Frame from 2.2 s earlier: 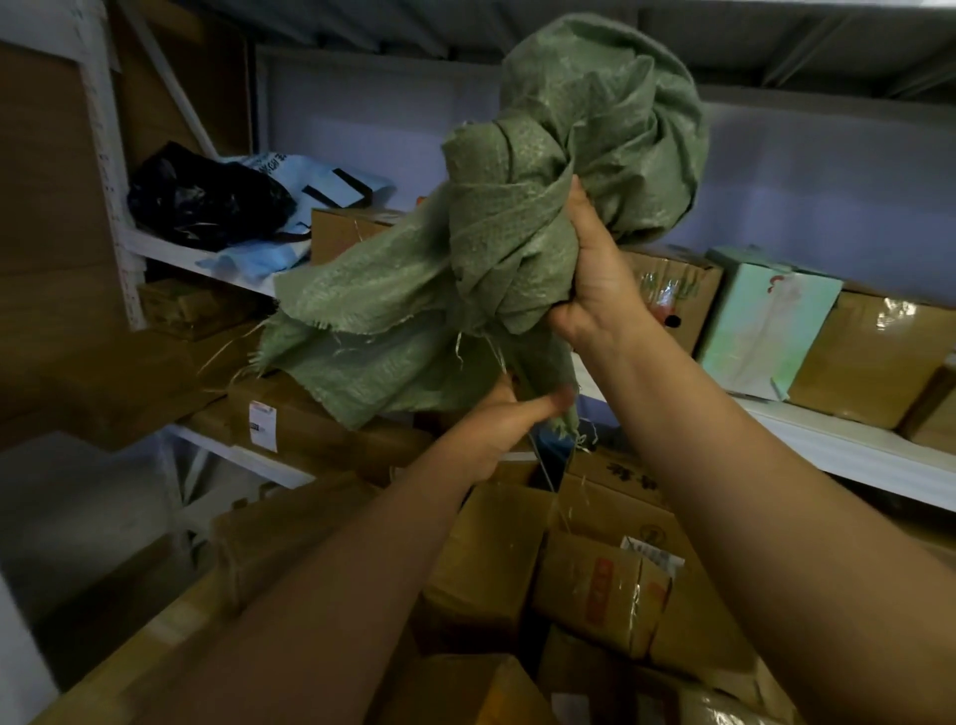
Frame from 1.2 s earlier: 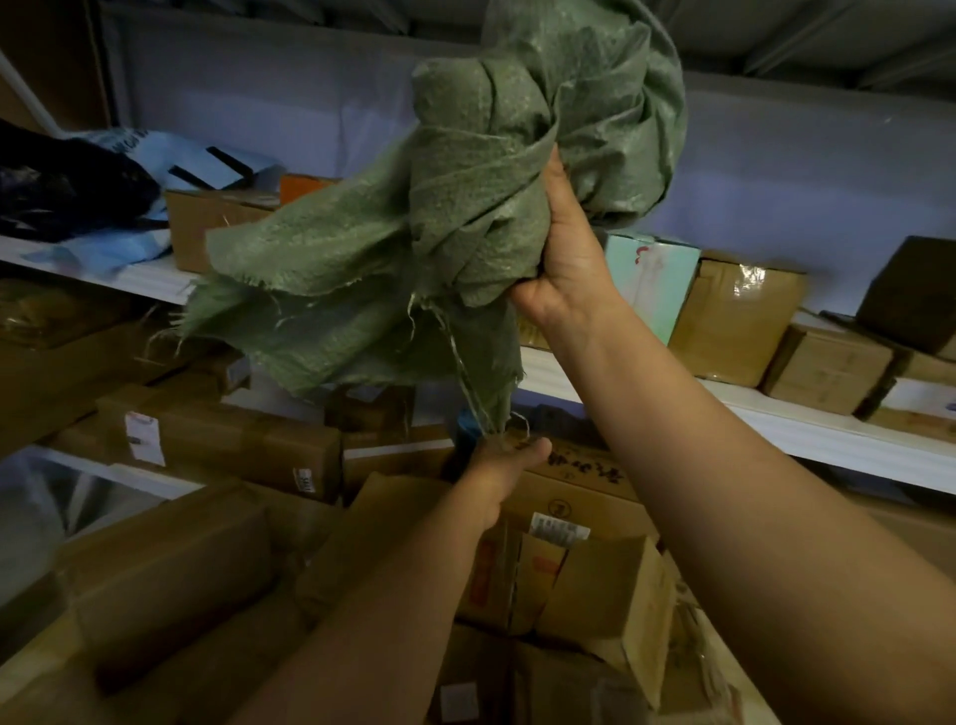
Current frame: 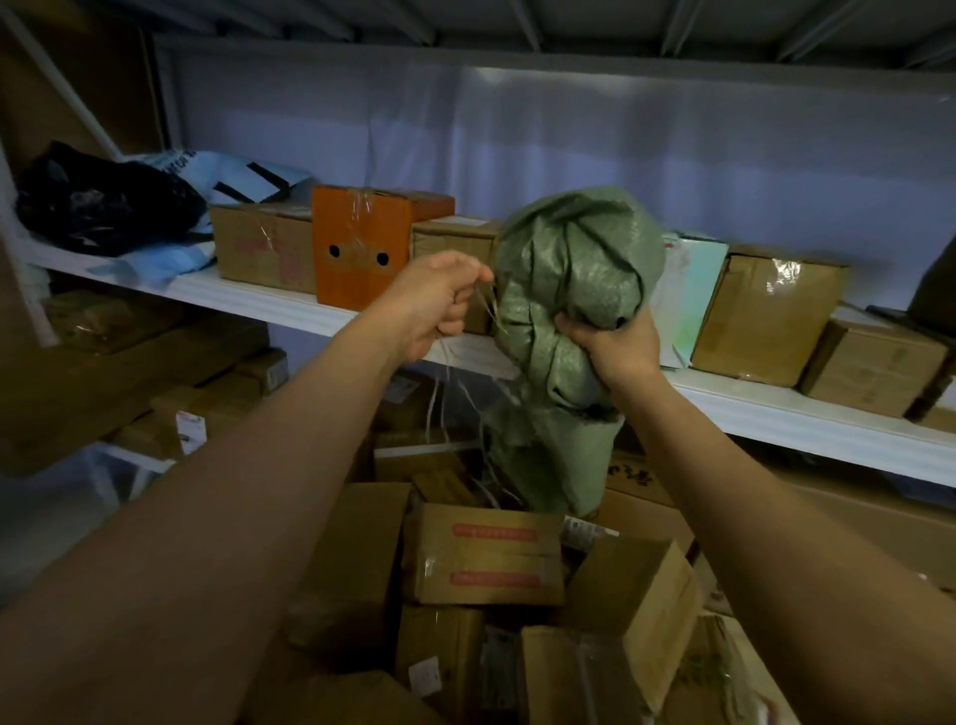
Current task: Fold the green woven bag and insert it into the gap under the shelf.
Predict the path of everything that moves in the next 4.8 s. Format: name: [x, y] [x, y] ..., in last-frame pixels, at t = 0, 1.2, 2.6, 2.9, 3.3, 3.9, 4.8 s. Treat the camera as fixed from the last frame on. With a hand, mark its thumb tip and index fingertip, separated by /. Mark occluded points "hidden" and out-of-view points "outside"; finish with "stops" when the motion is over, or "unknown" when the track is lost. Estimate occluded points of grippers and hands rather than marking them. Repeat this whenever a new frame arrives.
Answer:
green woven bag: [568, 329] [514, 295] [342, 366] [289, 362] [258, 380] [212, 440] [262, 506]
left hand: [473, 267]/[491, 279] [491, 391]/[410, 316] [304, 345]/[305, 340] [206, 336]/[224, 340] [146, 340]/[196, 357] [167, 420]/[143, 416] [238, 491]/[221, 444]
right hand: [553, 313]/[602, 281] [554, 253]/[500, 252] [296, 389]/[304, 366] [232, 351]/[274, 357] [235, 374]/[256, 372] [216, 436]/[228, 450] [223, 470]/[246, 440]

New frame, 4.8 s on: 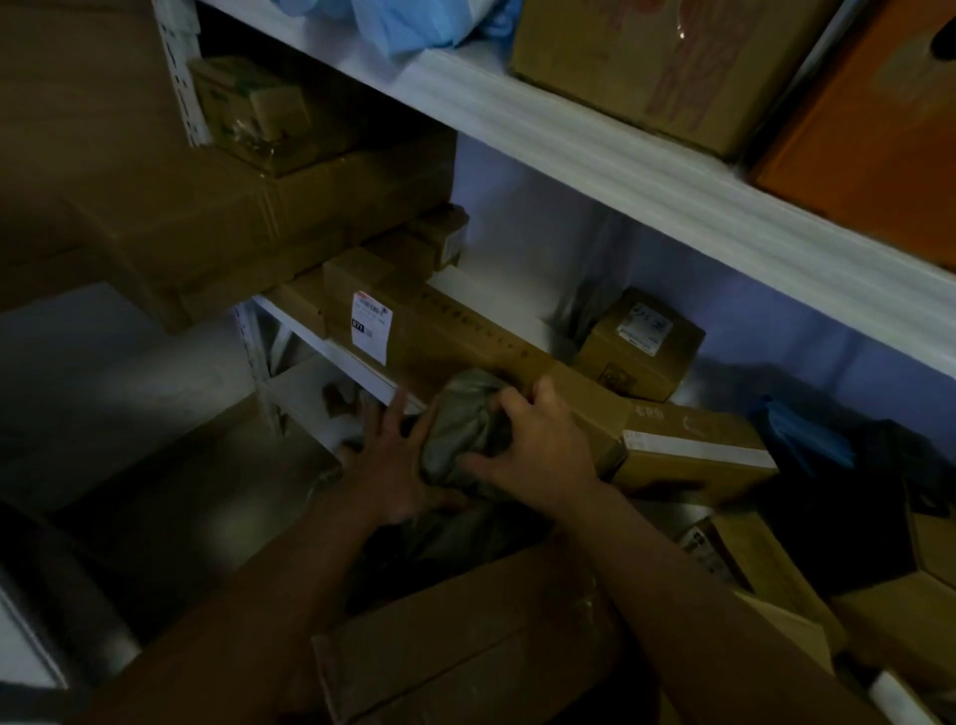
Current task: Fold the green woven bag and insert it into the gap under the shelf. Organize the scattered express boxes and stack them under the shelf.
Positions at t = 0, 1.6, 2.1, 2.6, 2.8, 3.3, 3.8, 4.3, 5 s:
green woven bag: [456, 463] [505, 468] [495, 474] stops
left hand: [481, 505]/[440, 389] [584, 480]/[524, 461] [868, 697]/[810, 684] outside outside outside outside outside outside
right hand: [458, 458]/[484, 400] [705, 486]/[703, 496] outside outside outside outside outside outside outside

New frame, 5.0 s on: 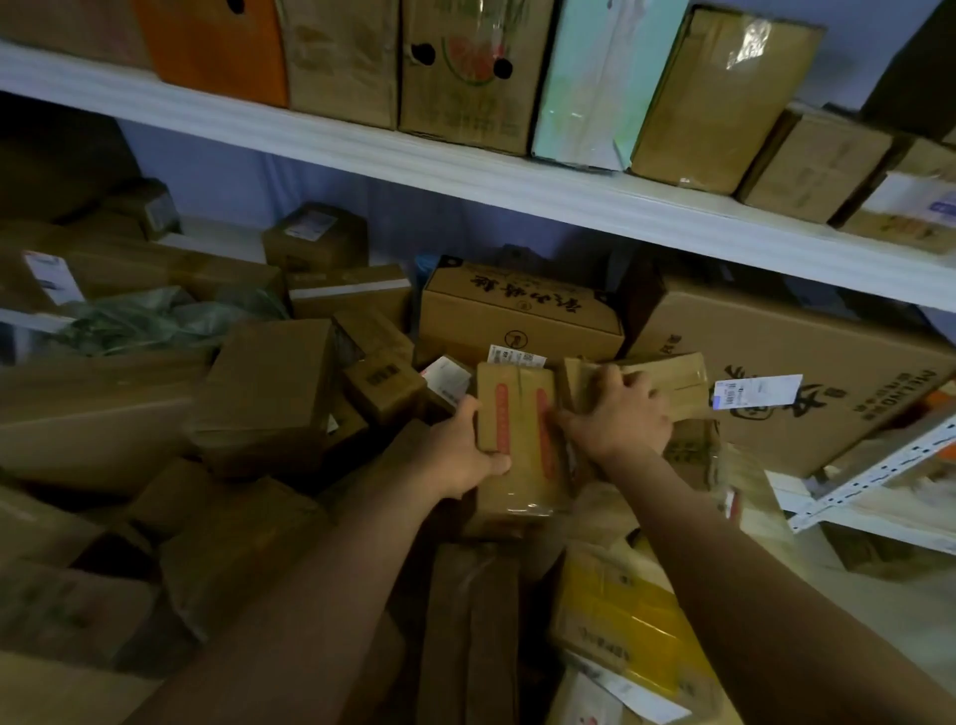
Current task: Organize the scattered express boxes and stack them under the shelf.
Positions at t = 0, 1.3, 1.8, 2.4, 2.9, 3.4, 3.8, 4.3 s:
cardboard box with red stripes and airplane logo: [518, 441] [497, 465] stops
brown box with purple-dot shipping label: [600, 419] [568, 466] stops
oblong brown box with red-cornered label: [266, 392] [314, 409] [284, 444] [284, 444] [276, 444] [303, 419] [259, 445] [312, 484]
large labeled box with yellow tape: [254, 561] [272, 607] [307, 694] [252, 713] [267, 707] stops
slim box wrapped in clear tape: [75, 613] [75, 613] [75, 613] [46, 622] [93, 605] [151, 652] [152, 640] [152, 640]
left hand: [511, 457]/[493, 403] [285, 446]/[265, 432] [301, 551]/[281, 489] [120, 671]/[172, 526] [155, 605]/[132, 509] [222, 586]/[194, 530] [200, 434]/[222, 445] [287, 462]/[292, 455]
right hand: [553, 407]/[603, 376] [346, 495]/[360, 478] [313, 604]/[354, 497] [316, 606]/[387, 578] [276, 483]/[358, 421] [230, 469]/[333, 408] [261, 457]/[298, 451] [305, 479]/[355, 492]

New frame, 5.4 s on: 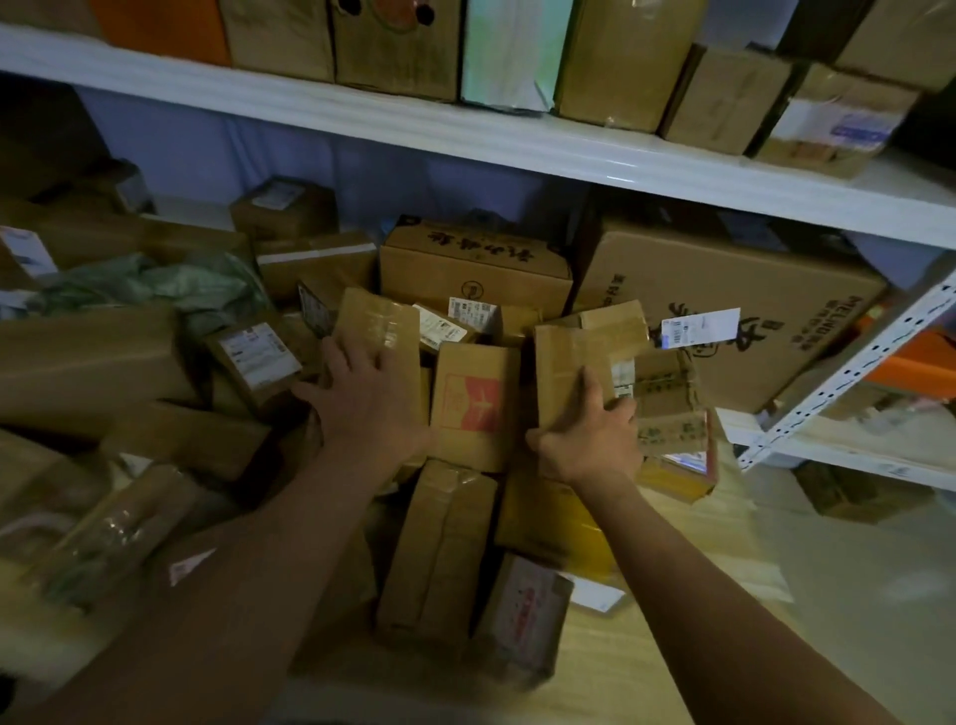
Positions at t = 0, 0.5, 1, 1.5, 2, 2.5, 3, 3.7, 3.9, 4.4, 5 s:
brown box with purple-dot shipping label: [574, 392] [601, 391] [606, 360] [800, 327] [753, 353] [707, 380] [690, 344] [680, 330] [707, 331] [765, 375] [753, 372]
oblong brown box with red-cornered label: [373, 374] [366, 371] [498, 289] [610, 344] [584, 403] [564, 408] [555, 402] [555, 402] [555, 402] [555, 402] [565, 401]
flat red-edged box with large label: [680, 466] [680, 466] [680, 466] [680, 466] [680, 466] [680, 466] [680, 466] [680, 504] [695, 516] stops
left hand: [444, 430]/[389, 340] [445, 414]/[420, 353] [562, 352]/[532, 293] [659, 379]/[632, 323] [642, 415]/[616, 367] [565, 396]/[533, 376] [670, 313]/[631, 332] [636, 309]/[619, 315] [666, 304]/[637, 313] [722, 372]/[690, 365] [578, 325]/[538, 315]
right hand: [529, 429]/[593, 366] [592, 422]/[638, 367] [632, 378]/[671, 347] [773, 362]/[841, 332] [752, 370]/[784, 338] [761, 375]/[737, 390] [742, 361]/[727, 364] [659, 464]/[660, 432] [695, 418]/[686, 426] [764, 391]/[744, 404] [646, 342]/[642, 349]

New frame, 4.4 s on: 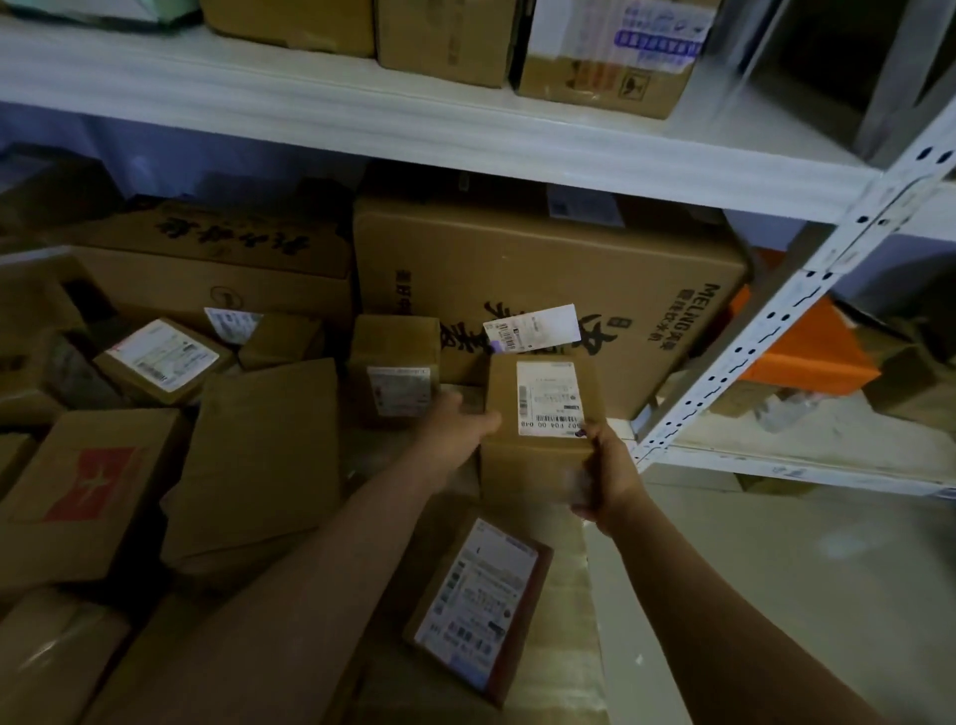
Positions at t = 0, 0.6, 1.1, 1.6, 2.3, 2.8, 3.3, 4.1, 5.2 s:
oblong brown box with red-cornered label: [257, 463] [282, 469] [292, 418] [330, 469] [329, 489] [552, 350] [530, 381] [547, 393] [614, 567]
flat red-edged box with large label: [478, 605] [478, 605] [478, 605] [478, 605] [478, 605] [478, 605] [478, 605] [478, 605] [442, 588]
small oblong brown box with white label: [396, 368] [396, 368] [396, 368] [396, 368] [396, 368] [396, 368] [388, 374] [443, 406] [450, 405]
left hand: [502, 412]/[478, 397] [294, 358]/[234, 348] [249, 404]/[229, 401] [221, 388]/[271, 433] [244, 453]/[264, 454] [348, 390]/[349, 396] [388, 406]/[334, 349] [422, 393]/[429, 392] [498, 625]/[415, 553]
right hand: [577, 426]/[562, 439] [417, 369]/[420, 376] [326, 379]/[361, 364] [388, 457]/[365, 422] [413, 458]/[407, 480] [598, 381]/[584, 385] [558, 409]/[570, 415] [585, 426]/[577, 432] [649, 614]/[674, 616]

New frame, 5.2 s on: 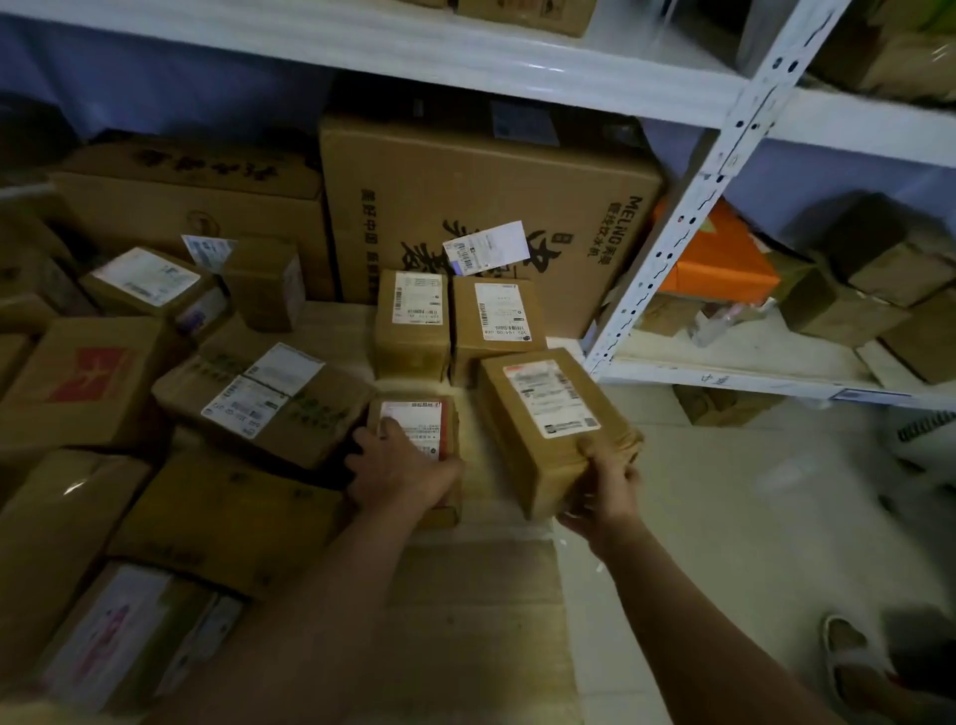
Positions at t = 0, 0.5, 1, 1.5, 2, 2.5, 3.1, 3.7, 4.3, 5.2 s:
oblong brown box with red-cornered label: [556, 426] [514, 424] [532, 419] stops
flat red-edged box with large label: [414, 448] [420, 430] [425, 410] stops
flat box with green-printed tape: [264, 392] [264, 392] [272, 379] [264, 389] [276, 392] [285, 384] [312, 331] [329, 328] [325, 320] [325, 320]
tiny taped box with barcode label: [266, 283] [266, 283] [266, 283] [266, 283] [263, 265] [265, 273] [221, 233] [188, 267] [213, 278] [305, 426]
left hand: [460, 463]/[389, 420] [468, 478]/[402, 396] [364, 379]/[312, 368] [231, 320]/[179, 306] [289, 279]/[230, 252] [297, 283]/[245, 244] [230, 253]/[168, 191] [193, 275]/[112, 226] [141, 244]/[114, 242] [248, 428]/[270, 415]
right hand: [579, 445]/[603, 458] [513, 449]/[554, 437] [455, 355]/[470, 341] [249, 418]/[282, 340] [245, 436]/[266, 337] [244, 422]/[270, 330] [261, 344]/[278, 297] [267, 355]/[274, 308] [288, 259]/[269, 283] [332, 403]/[342, 404]

